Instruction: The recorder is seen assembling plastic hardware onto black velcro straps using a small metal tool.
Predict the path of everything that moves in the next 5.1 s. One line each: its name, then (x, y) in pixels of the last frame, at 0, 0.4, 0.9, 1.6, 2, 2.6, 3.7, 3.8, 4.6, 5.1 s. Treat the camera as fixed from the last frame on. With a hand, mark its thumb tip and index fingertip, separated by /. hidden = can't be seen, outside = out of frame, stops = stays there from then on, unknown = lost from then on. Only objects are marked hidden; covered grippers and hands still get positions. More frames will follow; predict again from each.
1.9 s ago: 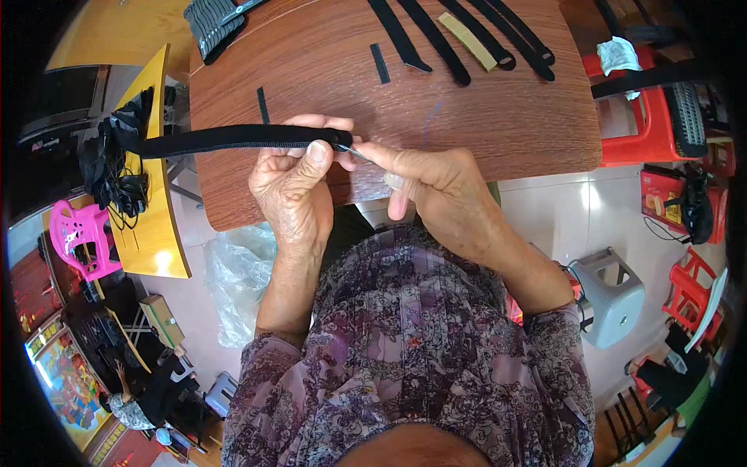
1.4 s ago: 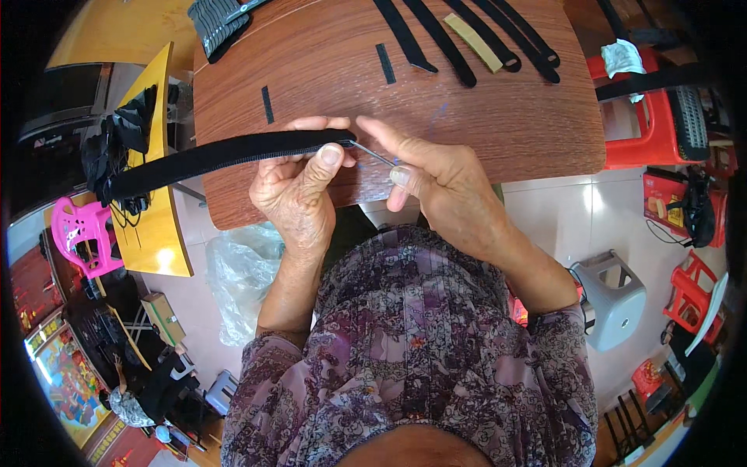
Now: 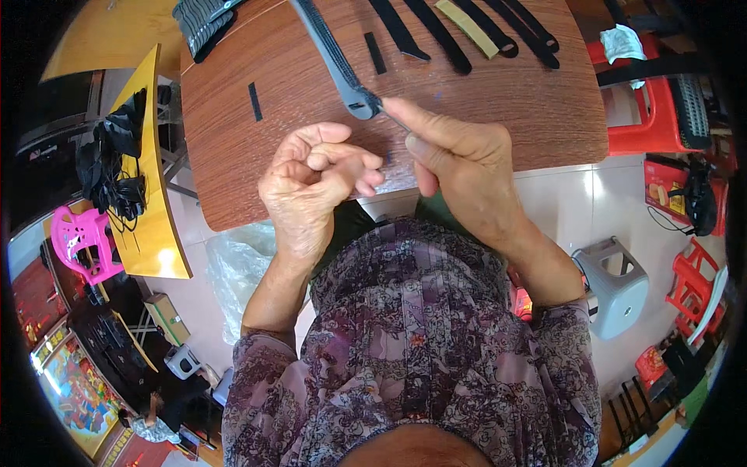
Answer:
stack of black velcro straps: (327, 49) (239, 113) (243, 111) (270, 81) (263, 79) (296, 85) (303, 95) (298, 97) (375, 112) (288, 107)
small metal tool: (399, 123) hidden hidden (370, 141) (371, 138) (401, 129) (383, 172) (382, 172) (452, 137) (324, 227)
left hand: (357, 160)/(337, 119) (364, 153)/(343, 122) (364, 140)/(345, 136) (341, 145)/(344, 155) (351, 135)/(359, 150) (335, 139)/(350, 148) (375, 206)/(370, 201) (372, 206)/(369, 202) (338, 247)/(337, 235) (323, 217)/(317, 198)
right hand: (407, 153)/(377, 111) (407, 170)/(359, 129) (403, 162)/(375, 124) (417, 165)/(380, 122) (414, 169)/(375, 126) (396, 161)/(384, 113) (376, 206)/(390, 172) (380, 204)/(392, 174) (394, 214)/(404, 210) (341, 238)/(357, 213)

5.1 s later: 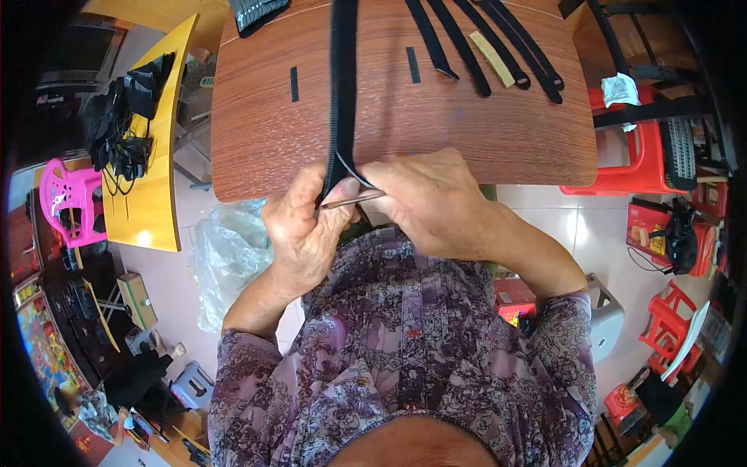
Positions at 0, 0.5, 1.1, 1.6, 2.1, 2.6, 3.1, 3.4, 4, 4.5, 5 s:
stack of black velcro straps: (343, 88) (406, 144) (375, 167) (148, 113) outside outside outside outside outside (255, 26) (251, 63)
small metal tool: (354, 200) (353, 208) (476, 131) (433, 115) (389, 101) (362, 19) (367, 17) (377, 10) outside (372, 50) (386, 109)
black velcro strap: hidden hidden (426, 157) (639, 12) (341, 56) (318, 5) (328, 15) (328, 12) (322, 12) stops
left hand: (354, 191)/(348, 175) (353, 185)/(372, 151) (312, 231)/(305, 225) (202, 186)/(199, 169) (298, 43)/(328, 28) (266, 9)/(281, 5) (259, 17)/(279, 17) (267, 17)/(282, 18) (239, 8)/(266, 7) (274, 37)/(313, 27) (314, 76)/(324, 73)
right hand: (369, 212)/(386, 192) (384, 202)/(392, 199) (498, 140)/(485, 128) (612, 65)/(611, 45) (437, 92)/(412, 58) (393, 9)/outside (389, 4)/outside outside outside (376, 68)/(364, 32) (407, 137)/(391, 82)

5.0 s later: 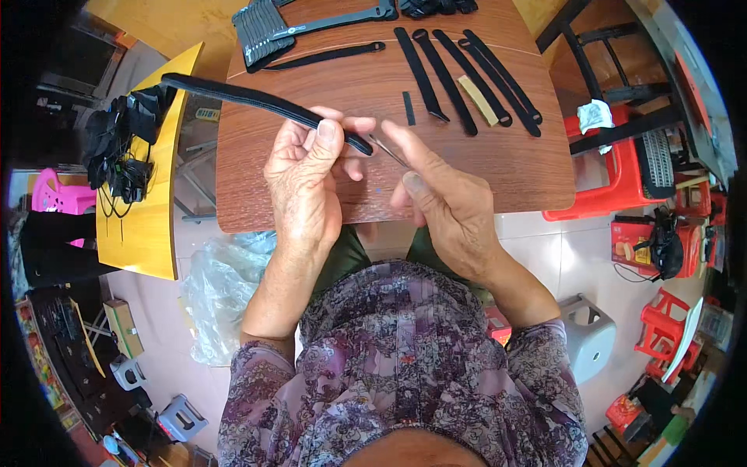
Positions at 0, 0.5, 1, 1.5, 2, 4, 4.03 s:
stack of black velcro straps: (271, 103) (290, 120) (269, 138) (258, 149) (258, 157) (257, 175) (257, 174)
small metal tool: (390, 152) (392, 171) (389, 176) (382, 173) (382, 176) (372, 178) (372, 178)
left hand: (328, 120)/(334, 117) (348, 144)/(351, 129) (350, 156)/(343, 129) (358, 163)/(340, 133) (361, 167)/(341, 138) (353, 164)/(336, 139) (352, 164)/(335, 139)
right hand: (408, 175)/(395, 128) (418, 204)/(394, 157) (410, 198)/(389, 157) (410, 194)/(384, 157) (407, 193)/(384, 159) (387, 197)/(366, 158) (387, 196)/(367, 155)

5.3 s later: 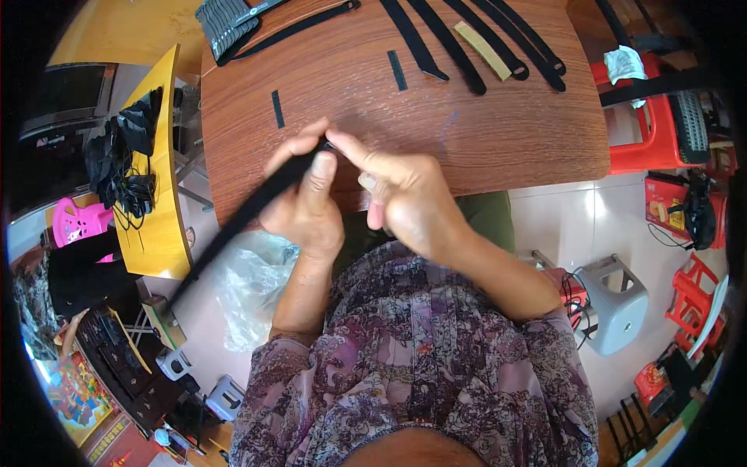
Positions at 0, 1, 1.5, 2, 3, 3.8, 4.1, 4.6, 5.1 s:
stack of black velcro straps: (247, 212) (234, 154) (247, 234) (234, 203) (223, 189) (235, 150) (229, 170) (236, 232) (239, 224)
left hand: (331, 152)/(308, 136) (318, 143)/(303, 122) (331, 156)/(300, 137) (317, 157)/(293, 135) (324, 157)/(298, 128) (309, 153)/(297, 126) (319, 156)/(294, 128) (329, 162)/(298, 145) (325, 153)/(305, 141)
right hand: (373, 181)/(337, 134) (374, 191)/(347, 135) (372, 194)/(340, 149) (362, 197)/(332, 132) (363, 187)/(330, 151) (376, 187)/(347, 142) (378, 188)/(344, 137) (382, 196)/(333, 142) (366, 197)/(329, 139)

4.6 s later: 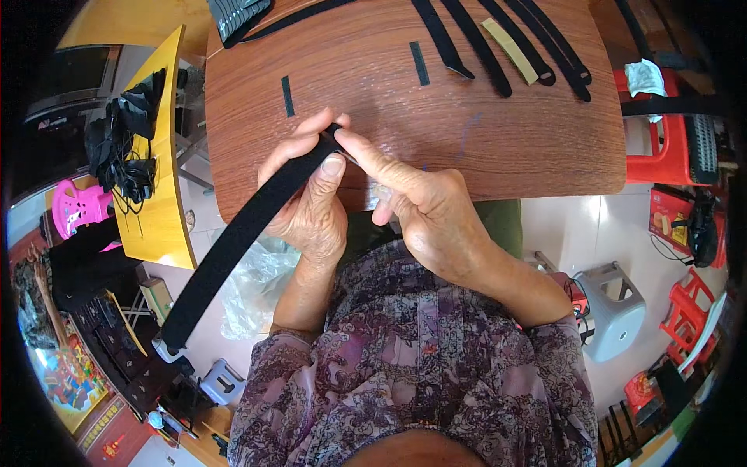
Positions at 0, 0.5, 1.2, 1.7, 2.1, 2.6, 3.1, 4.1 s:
stack of black velcro straps: (239, 233) (242, 223) (236, 141) (230, 161) (231, 180) (256, 200) (301, 234) (333, 237)
small metal tool: (355, 162) (362, 166) (365, 149) (360, 155) (359, 156) (358, 153) (354, 146) (351, 139)
left hand: (344, 160)/(310, 140) (339, 149)/(317, 134) (322, 147)/(313, 122) (332, 151)/(313, 125) (339, 151)/(315, 128) (338, 148)/(308, 132) (347, 152)/(320, 145) (367, 161)/(344, 143)
right hand: (397, 197)/(348, 138) (379, 197)/(343, 134) (416, 168)/(373, 131) (400, 175)/(366, 146) (396, 177)/(363, 146) (386, 177)/(362, 138) (383, 178)/(374, 153) (373, 172)/(358, 97)

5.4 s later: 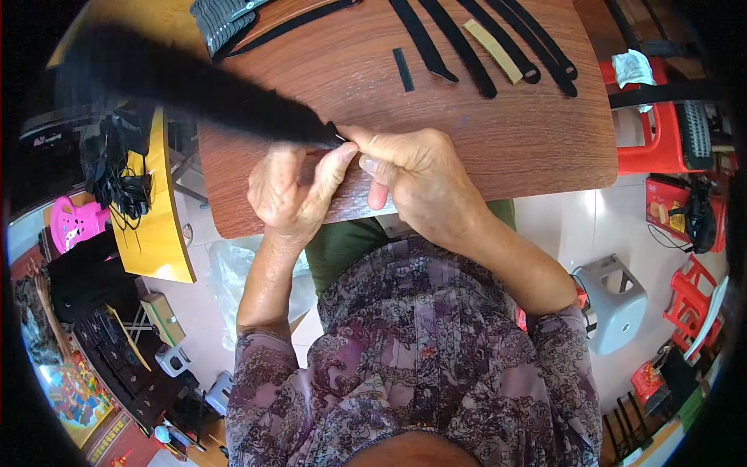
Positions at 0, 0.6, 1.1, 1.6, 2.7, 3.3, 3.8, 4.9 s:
stack of black velcro straps: (210, 91) (366, 54) (300, 60) (256, 84) (359, 138) (384, 151) (411, 175) (190, 253)
small metal tool: (345, 141) (352, 146) (354, 152) (360, 143) (391, 236) (380, 236) hidden hidden
left hand: (346, 150)/(318, 125) (334, 147)/(331, 119) (329, 153)/(337, 135) (334, 164)/(331, 122) (374, 259)/(384, 201) (375, 282)/(390, 209) (360, 295)/(372, 233) (177, 280)/(177, 280)
right hand: (375, 155)/(334, 128) (375, 159)/(360, 151) (396, 166)/(392, 148) (360, 177)/(381, 162) (389, 285)/(408, 279) (391, 280)/(408, 281) (404, 290)/(427, 282) (608, 61)/(598, 30)

